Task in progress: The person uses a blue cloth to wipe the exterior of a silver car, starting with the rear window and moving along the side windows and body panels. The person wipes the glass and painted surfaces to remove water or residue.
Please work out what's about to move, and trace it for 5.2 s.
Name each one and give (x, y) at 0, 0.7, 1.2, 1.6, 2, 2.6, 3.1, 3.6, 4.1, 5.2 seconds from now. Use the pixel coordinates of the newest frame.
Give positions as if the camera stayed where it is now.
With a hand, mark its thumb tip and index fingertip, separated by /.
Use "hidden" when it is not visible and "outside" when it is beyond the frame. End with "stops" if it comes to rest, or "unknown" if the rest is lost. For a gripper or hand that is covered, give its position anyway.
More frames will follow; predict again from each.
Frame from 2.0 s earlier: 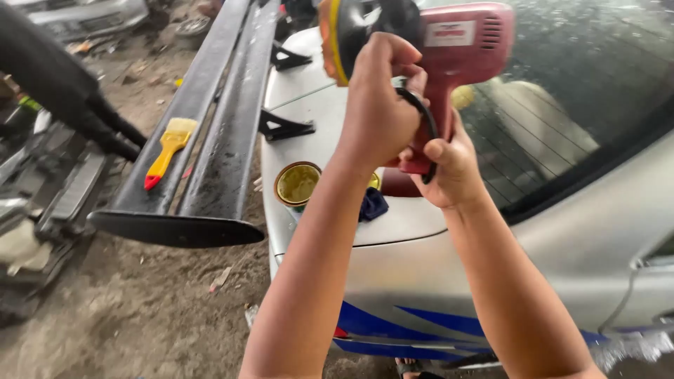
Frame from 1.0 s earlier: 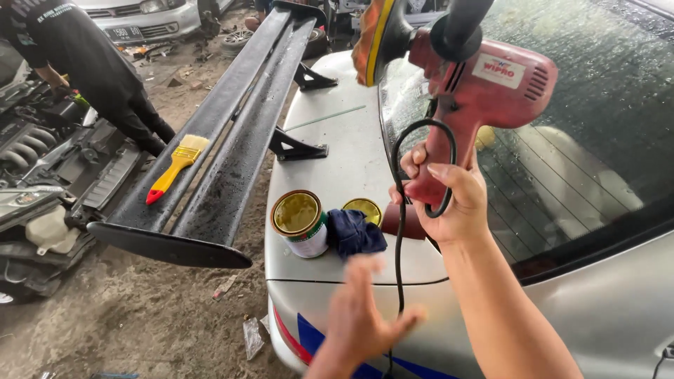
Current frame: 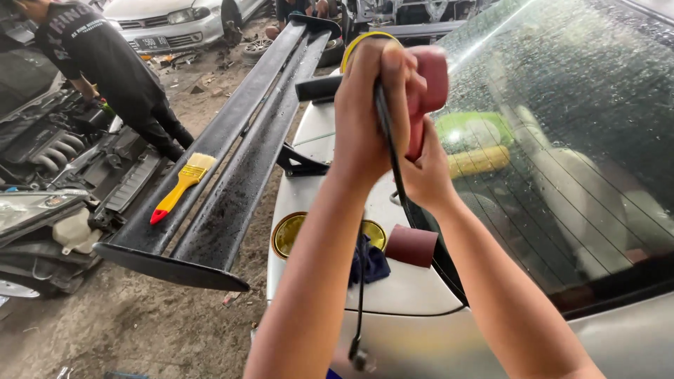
red electric polisher with black cord: (421, 89) (356, 143) (347, 153) (345, 160) (346, 164) (342, 166) (336, 161) (327, 158) stops
dark blue cloth: (369, 262) (369, 262) (369, 262) (369, 262) (369, 262) (369, 262) (357, 254) (364, 259) (364, 259) (363, 235)
left hand: (391, 53)/(409, 77) (347, 160)/(346, 157) (347, 200)/(337, 179) (347, 199)/(338, 184) (344, 216)/(333, 183) (361, 233)/(353, 202) (371, 257)/(365, 220) (371, 255)/(359, 229) (363, 253)/(359, 228) (346, 237)/(346, 227)
right hand: (400, 148)/(423, 112) (380, 181)/(372, 147) (379, 169)/(364, 151) (379, 177)/(365, 159) (378, 184)/(375, 165) (367, 176)/(367, 161) (359, 171)/(354, 148) (344, 163)/(340, 140) (326, 153)/(317, 135) (372, 288)/(373, 260)

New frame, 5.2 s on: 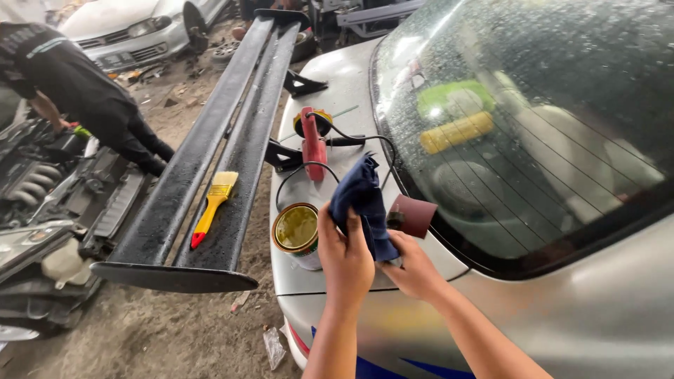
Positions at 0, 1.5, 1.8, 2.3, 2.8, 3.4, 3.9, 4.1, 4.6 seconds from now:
dark blue cloth: (363, 208) (436, 303) (454, 297) (395, 300) (423, 307) (463, 307) (495, 304) (556, 281) (573, 283)
left hand: (347, 213)/(346, 203) (382, 288)/(385, 298) (399, 306)/(385, 288) (355, 315)/(356, 300) outside/(395, 334) (456, 341)/(449, 309) (516, 347)/(495, 314) (580, 313)/(560, 279) (605, 323)/(590, 291)
right hand: (379, 264)/(375, 237) (478, 264)/(497, 238) (401, 301)/(455, 276) (369, 330)/(375, 300) (402, 324)/(422, 294) (457, 316)/(501, 291) (505, 322)/(537, 288) (566, 292)/(633, 262) (601, 302)/(662, 270)

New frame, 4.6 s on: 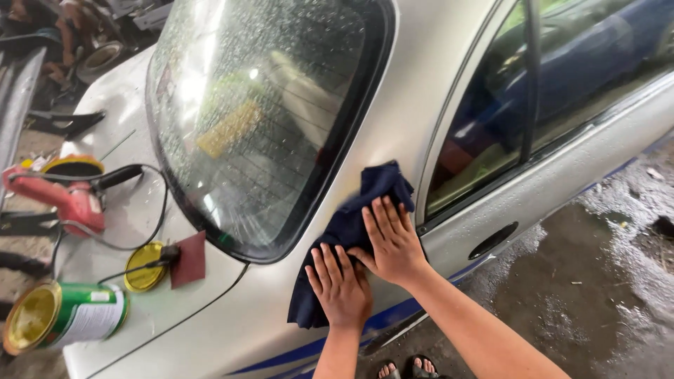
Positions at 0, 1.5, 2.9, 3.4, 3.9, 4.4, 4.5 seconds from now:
dark blue cloth: (351, 234) (440, 113) (472, 157) (502, 97) (561, 97) (575, 92) (582, 67)
left hand: (358, 264)/(338, 245) (459, 148)/(442, 123) (489, 183)/(472, 173) (516, 125)/(500, 111) (570, 117)/(557, 96) (577, 121)/(569, 99) (584, 99)/(579, 73)
right hand: (349, 250)/(365, 210) (442, 131)/(444, 92) (488, 166)/(481, 143) (503, 116)/(502, 80) (551, 106)/(561, 77) (574, 108)/(586, 72) (578, 85)/(596, 43)

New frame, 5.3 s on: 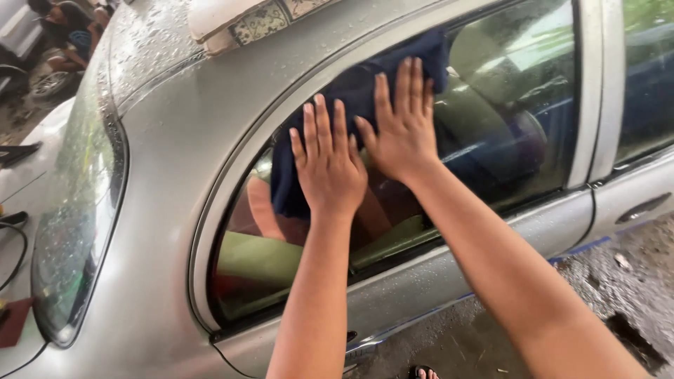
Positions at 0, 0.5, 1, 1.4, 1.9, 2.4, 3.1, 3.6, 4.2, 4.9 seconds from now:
dark blue cloth: (358, 105) (370, 135) (417, 106) (419, 83) (464, 51) (511, 44) (519, 163) (527, 72) (524, 101) (517, 171)
left hand: (350, 137)/(339, 102) (371, 167)/(361, 135) (430, 143)/(414, 112) (414, 115)/(396, 82) (458, 76)/(450, 37) (507, 74)/(517, 30) (519, 182)/(529, 154) (524, 91)/(524, 56) (520, 123)/(522, 89) (513, 191)/(522, 167)
right hand: (357, 118)/(382, 71) (375, 151)/(396, 102) (425, 120)/(440, 68) (423, 104)/(434, 52) (462, 63)/(478, 16) (502, 61)/(532, 8) (513, 180)/(532, 149) (524, 87)/(539, 47) (523, 119)/(541, 77) (512, 186)/(538, 154)

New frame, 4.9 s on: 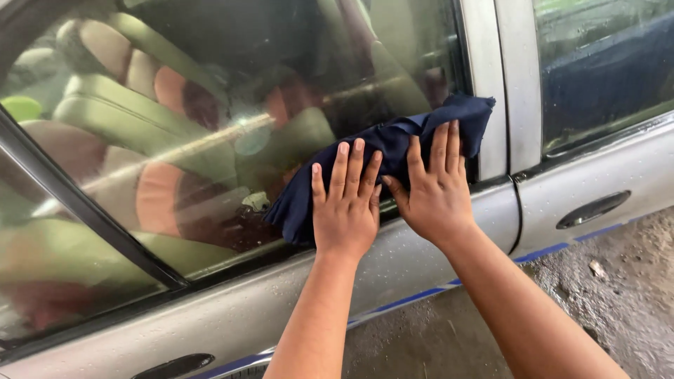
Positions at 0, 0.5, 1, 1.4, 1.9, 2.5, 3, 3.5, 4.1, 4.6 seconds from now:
dark blue cloth: (384, 158) (374, 127) (391, 193) (302, 221) (206, 178) (221, 203) (218, 210) (163, 141) (241, 224) (121, 78)
left hand: (377, 185)/(381, 152) (365, 151)/(363, 111) (373, 214)/(379, 185) (284, 243)/(278, 215) (200, 215)/(167, 184) (213, 234)/(185, 205) (214, 236)/(187, 205) (164, 173)/(120, 132) (236, 252)/(210, 224) (132, 129)/(81, 85)
right hand: (384, 178)/(415, 135) (373, 154)/(408, 92) (382, 211)/(427, 178) (299, 244)/(331, 206) (205, 214)/(211, 157) (224, 229)/(226, 179) (228, 228)/(230, 185) (173, 171)/(170, 108) (250, 249)/(257, 212) (144, 119)/(123, 36)

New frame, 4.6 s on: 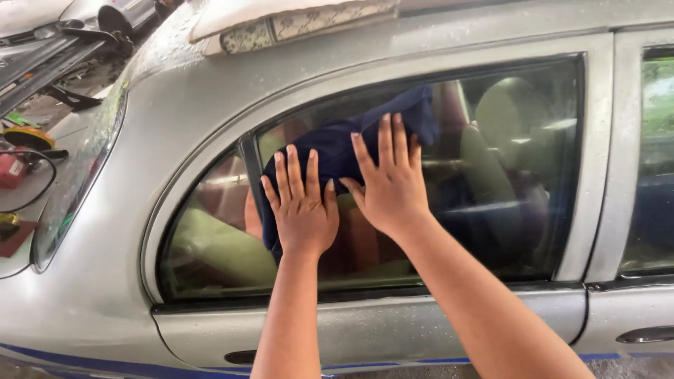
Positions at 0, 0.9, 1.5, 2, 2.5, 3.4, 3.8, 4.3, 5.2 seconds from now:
dark blue cloth: (339, 153) (347, 137) (375, 154) (375, 155) (426, 123) (483, 114) (547, 129) (570, 105) (574, 135)
left hand: (330, 183)/(312, 150) (335, 169)/(313, 136) (360, 175)/(345, 141) (358, 183)/(346, 150) (410, 139)/(404, 101) (475, 127)/(467, 91) (534, 142)/(529, 106) (557, 124)/(556, 84) (561, 159)/(558, 121)
right hand: (342, 180)/(356, 132) (355, 169)/(359, 116) (376, 187)/(414, 121) (375, 197)/(402, 123) (420, 160)/(462, 89) (482, 144)/(502, 89) (537, 153)/(584, 98) (567, 119)/(599, 74) (572, 152)/(604, 110)

